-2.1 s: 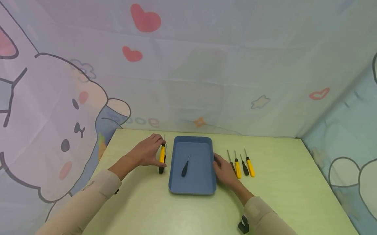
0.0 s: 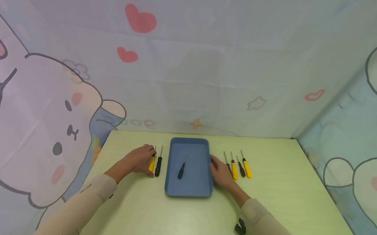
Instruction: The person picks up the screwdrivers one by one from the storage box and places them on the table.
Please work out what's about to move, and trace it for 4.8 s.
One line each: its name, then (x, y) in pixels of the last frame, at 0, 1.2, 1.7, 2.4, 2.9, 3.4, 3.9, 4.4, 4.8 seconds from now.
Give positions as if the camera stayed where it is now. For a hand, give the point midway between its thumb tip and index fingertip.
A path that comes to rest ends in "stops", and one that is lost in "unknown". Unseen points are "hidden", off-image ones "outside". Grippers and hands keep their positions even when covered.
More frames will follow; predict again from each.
left hand: (155, 162) (157, 163) (157, 163) (160, 159) (165, 158) (170, 157) (173, 157) (175, 159) (178, 161)

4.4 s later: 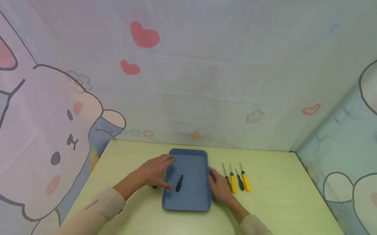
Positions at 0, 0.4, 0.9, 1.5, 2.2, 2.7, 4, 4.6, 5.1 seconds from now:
short black screwdriver: (179, 183) (179, 183) (179, 183) (180, 182) (179, 183) (177, 184) (180, 183) (180, 177) (180, 171)
left hand: (174, 170) (176, 171) (179, 175) (181, 178) (183, 179) (181, 179) (180, 180) (181, 174) (181, 168)

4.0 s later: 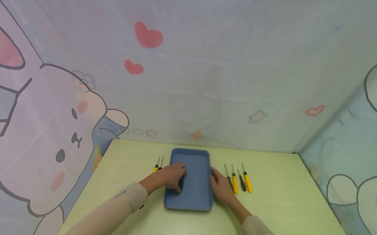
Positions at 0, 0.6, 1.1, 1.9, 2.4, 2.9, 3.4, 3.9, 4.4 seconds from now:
short black screwdriver: (181, 182) (182, 176) (182, 171) (179, 166) (172, 162) (163, 161) (156, 161) (150, 165) (148, 169)
left hand: (182, 180) (183, 173) (183, 168) (180, 163) (174, 159) (166, 158) (159, 159) (153, 163) (151, 166)

